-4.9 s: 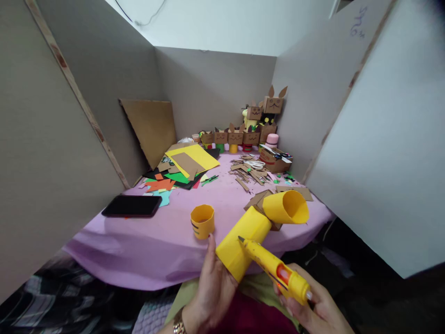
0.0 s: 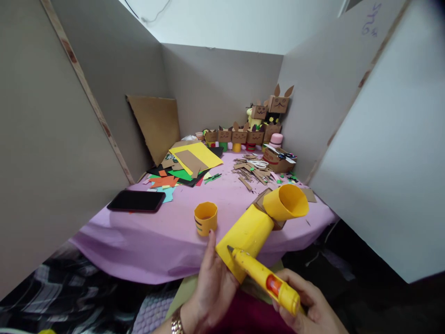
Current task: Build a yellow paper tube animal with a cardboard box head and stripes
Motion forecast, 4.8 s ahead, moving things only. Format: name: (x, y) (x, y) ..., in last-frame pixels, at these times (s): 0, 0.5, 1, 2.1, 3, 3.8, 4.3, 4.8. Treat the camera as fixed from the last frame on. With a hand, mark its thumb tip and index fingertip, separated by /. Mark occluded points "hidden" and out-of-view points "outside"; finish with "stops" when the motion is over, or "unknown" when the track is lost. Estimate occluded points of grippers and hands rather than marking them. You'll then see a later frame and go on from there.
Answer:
yellow glue gun: (268, 281) (272, 278) (276, 275) (262, 272) (287, 261) (265, 270) (271, 267) (277, 264)
left hand: (218, 231)/(246, 235) (218, 231)/(245, 233) (219, 231)/(245, 236) (216, 232)/(243, 235) (219, 233)/(243, 232) (217, 233)/(244, 235) (216, 232)/(241, 232) (214, 230)/(239, 226)

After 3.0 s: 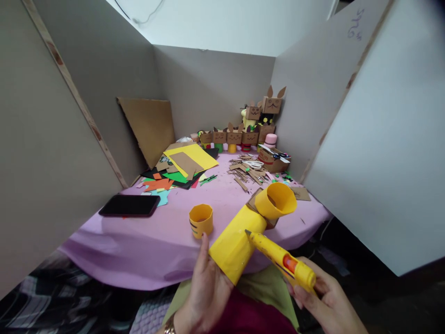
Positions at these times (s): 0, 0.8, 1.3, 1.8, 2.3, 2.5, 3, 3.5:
yellow glue gun: (282, 261) (260, 271) (267, 267) (272, 264) (278, 260) (280, 266) (279, 265) (283, 268)
right hand: (292, 285)/(282, 275) (272, 295)/(263, 277) unknown

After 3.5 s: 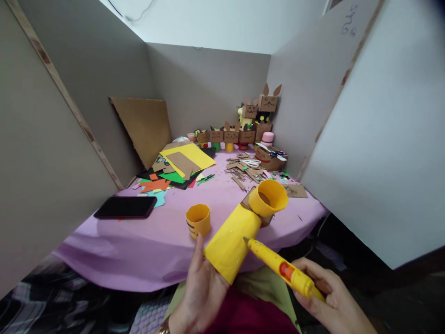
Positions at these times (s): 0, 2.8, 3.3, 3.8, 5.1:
yellow glue gun: (281, 266) hidden hidden (301, 277) hidden
yellow tube animal with cardboard box head: (246, 222) hidden hidden (240, 215) (266, 211)
left hand: (208, 236)/(232, 231) (209, 235)/(233, 231) (211, 236)/(235, 231) (203, 231)/(220, 222) (210, 214)/(221, 209)

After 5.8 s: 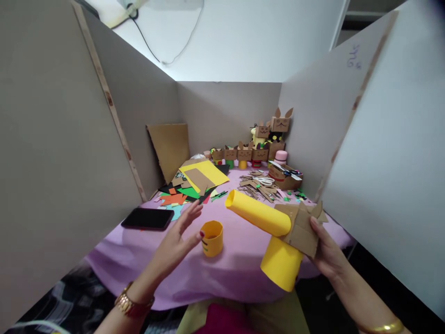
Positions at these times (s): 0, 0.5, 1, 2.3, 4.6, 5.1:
yellow tube animal with cardboard box head: (280, 228) (269, 223) (273, 227) (282, 231) (277, 247) (277, 247)
short striped yellow paper tube: (212, 238) (209, 238) (210, 238) (212, 227) hidden hidden
left hand: (205, 231)/(199, 203) (218, 252)/(200, 218) (216, 248)/(203, 214) (217, 239)/(207, 236) unknown
right hand: (307, 217)/(300, 213) (287, 213)/(282, 208) (288, 217)/(275, 217) (303, 229)/(283, 232) (303, 245)/(272, 242) (301, 245)/(273, 242)

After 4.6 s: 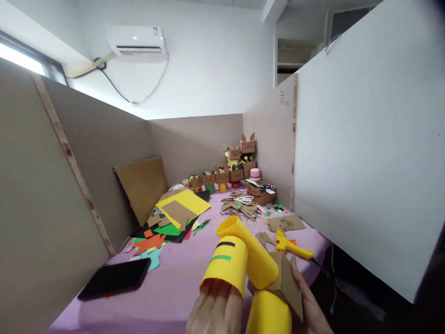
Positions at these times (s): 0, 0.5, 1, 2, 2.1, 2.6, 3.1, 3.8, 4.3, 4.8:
yellow tube animal with cardboard box head: (264, 274) (265, 273) (264, 275) (260, 263) (263, 263) (267, 267) (267, 256) (253, 243) (235, 247) (238, 244)
short striped yellow paper tube: hidden hidden (223, 265) (211, 256) (213, 260) (209, 273) (212, 271) (213, 256) (214, 275) (214, 269)
right hand: (285, 265)/(259, 269) (284, 265)/(261, 269) (286, 265)/(263, 270) (285, 255)/(276, 250) (287, 255)/(278, 251) (290, 261)/(279, 258) (293, 249)/(286, 236) (272, 233)/(269, 221) (256, 249)/(256, 213) (256, 245)/(258, 212)

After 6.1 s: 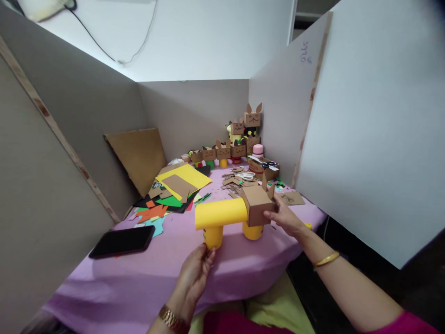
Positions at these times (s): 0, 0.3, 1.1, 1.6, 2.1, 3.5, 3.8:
yellow tube animal with cardboard box head: (239, 212) (240, 212) (237, 210) (234, 213) (229, 220) stops
short striped yellow paper tube: (213, 237) (213, 238) (204, 238) (205, 239) (206, 248) stops
left hand: (206, 241)/(208, 239) (204, 243)/(206, 241) (203, 241)/(201, 231) (202, 247)/(202, 241) (175, 234)/(178, 226) (196, 252)/(205, 246) (195, 251)/(207, 243)
right hand: (263, 213)/(262, 185) (264, 213)/(263, 185) (260, 212)/(262, 186) (257, 214)/(259, 188) (253, 226)/(252, 192) (250, 224)/(246, 193) (250, 225)/(245, 194)

